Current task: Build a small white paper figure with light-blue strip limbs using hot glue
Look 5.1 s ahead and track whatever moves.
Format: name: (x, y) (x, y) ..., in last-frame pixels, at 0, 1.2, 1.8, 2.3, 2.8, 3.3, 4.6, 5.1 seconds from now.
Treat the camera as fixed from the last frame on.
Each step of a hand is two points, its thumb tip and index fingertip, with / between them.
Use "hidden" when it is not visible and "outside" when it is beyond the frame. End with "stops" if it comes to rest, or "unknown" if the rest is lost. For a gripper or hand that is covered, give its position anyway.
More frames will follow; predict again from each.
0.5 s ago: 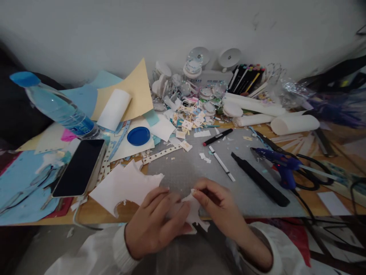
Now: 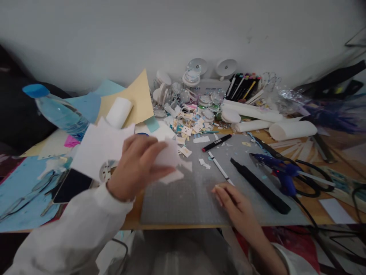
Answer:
white paper sheet with cut-outs: (117, 149) (136, 121) stops
tiny white paper strip: (216, 186) (211, 194) (211, 193) (192, 195) (182, 191) (196, 184) (168, 191) (173, 191)
small white rectangular paper piece: (185, 151) (188, 148) (193, 164) (184, 195) stops
blue hot glue gun: (281, 169) (281, 169) (281, 169) (281, 169) (281, 169) (281, 169) (281, 169) (299, 169)
left hand: (172, 165)/(166, 145) (186, 148)/(188, 141) (192, 170)/(190, 162) (180, 199)/(179, 183) (175, 195)/(178, 187) (174, 194)/(179, 188) (169, 190)/(172, 191) (173, 194)/(173, 189)
right hand: (217, 187)/(212, 195) (212, 198)/(211, 195) (214, 195)/(211, 194) (197, 198)/(194, 196) (188, 195)/(181, 195) (199, 185)/(199, 187) unknown

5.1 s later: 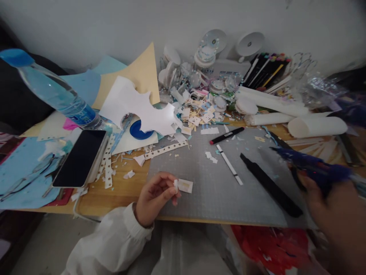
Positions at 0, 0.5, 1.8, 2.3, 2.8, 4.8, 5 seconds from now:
tiny white paper strip: (176, 184) (175, 184) (175, 191) (175, 190) (175, 191) (193, 187) (193, 187)
blue hot glue gun: (320, 171) hidden (239, 199) (236, 198) (240, 203) (305, 182) (305, 182)
left hand: (176, 188)/(176, 182) (173, 185)/(174, 180) (175, 196)/(175, 192) (175, 195)/(175, 190) (176, 196)/(176, 192) (186, 186)/(193, 185) (185, 184)/(192, 185)

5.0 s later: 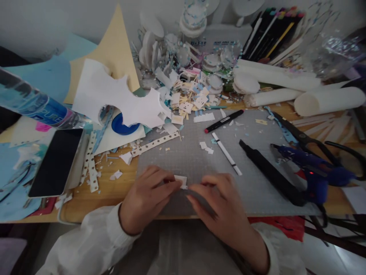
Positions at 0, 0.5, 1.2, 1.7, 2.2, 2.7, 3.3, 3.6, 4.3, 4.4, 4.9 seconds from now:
tiny white paper strip: (183, 187) (186, 183) (176, 180) (178, 181) (176, 181) (177, 183) hidden hidden hidden hidden hidden
small white rectangular paper piece: (181, 181) (178, 182) (179, 183) (179, 182) (177, 181) (178, 182) (173, 180) (168, 184) (168, 175) stops
left hand: (174, 185)/(182, 185) (170, 189)/(173, 175) (167, 183)/(172, 176) (169, 190)/(176, 182) (168, 191)/(176, 182) (167, 192)/(179, 183) (163, 186)/(172, 183) (164, 187)/(168, 179) (164, 178)/(169, 164) (165, 171)/(170, 158) (175, 128)/(178, 123)
right hand: (193, 192)/(190, 187) (193, 184)/(190, 184) (186, 183)/(181, 186) (185, 183)/(181, 186) (189, 194)/(177, 183) (188, 196)/(179, 186) (221, 182)/(216, 194) (222, 182)/(219, 196) (233, 159)/(229, 161) (236, 160)/(231, 161) (226, 178)/(222, 181)

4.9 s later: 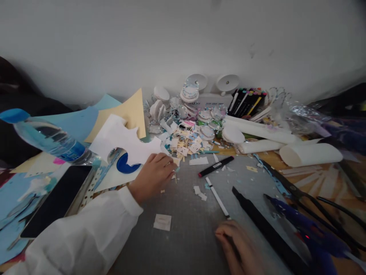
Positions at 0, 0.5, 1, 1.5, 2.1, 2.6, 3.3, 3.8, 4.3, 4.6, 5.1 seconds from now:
white paper sheet with cut-outs: (125, 141) (124, 145) (126, 162) (113, 158) (98, 161) (97, 164) (105, 165) (99, 165) (80, 190) (68, 192) (104, 164)
small white and yellow paper square: (177, 161) (176, 160) (186, 205) (186, 205) (165, 176) (162, 196) hidden hidden (195, 208) stops
left hand: (173, 173)/(176, 168) (182, 170)/(177, 159) (173, 188)/(174, 174) (160, 173)/(165, 165) (157, 164)/(165, 153) (158, 167)/(165, 156) (165, 173)/(168, 165) (166, 173)/(168, 173) (129, 147)/(117, 168) (123, 145)/(123, 166) (150, 153)/(158, 150)
right hand: (220, 235)/(217, 240) (226, 235)/(226, 248) (209, 238)/(199, 219) (201, 221)/(198, 222) (169, 174)/(168, 164) (153, 205)/(154, 199) (211, 249)/(193, 236) (231, 252)/(211, 236) (180, 172)/(177, 170) (175, 172)/(175, 163) (192, 181)/(199, 196)

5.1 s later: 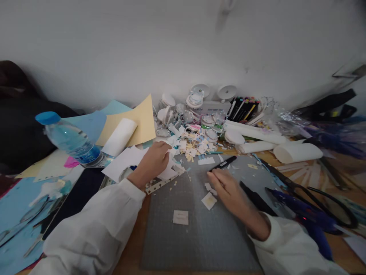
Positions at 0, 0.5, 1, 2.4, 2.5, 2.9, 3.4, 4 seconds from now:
white paper sheet with cut-outs: (136, 159) (144, 165) stops
small white rectangular paper piece: (181, 218) (181, 218) (181, 218) (188, 204) stops
black utility knife: (260, 202) (260, 202) (260, 202) (260, 202) (260, 202) (260, 202) (260, 202) (267, 211)
light-blue paper rectangle: hidden hidden hidden (222, 249) (207, 243) (188, 239) (182, 232) (189, 232)
left hand: (167, 152)/(172, 150) (156, 143)/(151, 138) (154, 136)/(149, 131) (187, 209)/(185, 199) (187, 207)/(187, 193) (183, 234)/(186, 229) (176, 239)/(183, 226) (190, 266)/(198, 247)
right hand: (208, 175)/(216, 188) (218, 179)/(221, 197) (215, 184)/(222, 202) (245, 250)/(244, 250) (231, 243)/(230, 246) (213, 234)/(217, 244) (261, 234)/(256, 254) (263, 212)/(266, 203)

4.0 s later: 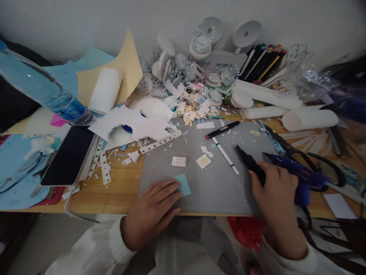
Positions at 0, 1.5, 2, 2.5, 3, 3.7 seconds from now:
black utility knife: (257, 170) (167, 187) (195, 194) (218, 212) (212, 210) (196, 201)
light-blue paper rectangle: (178, 186) (165, 184) stops
left hand: (176, 208)/(185, 196) (153, 186)/(161, 172) (159, 182)/(170, 170) (190, 192)/(195, 182) (177, 198)/(187, 200) (203, 220)/(202, 194)

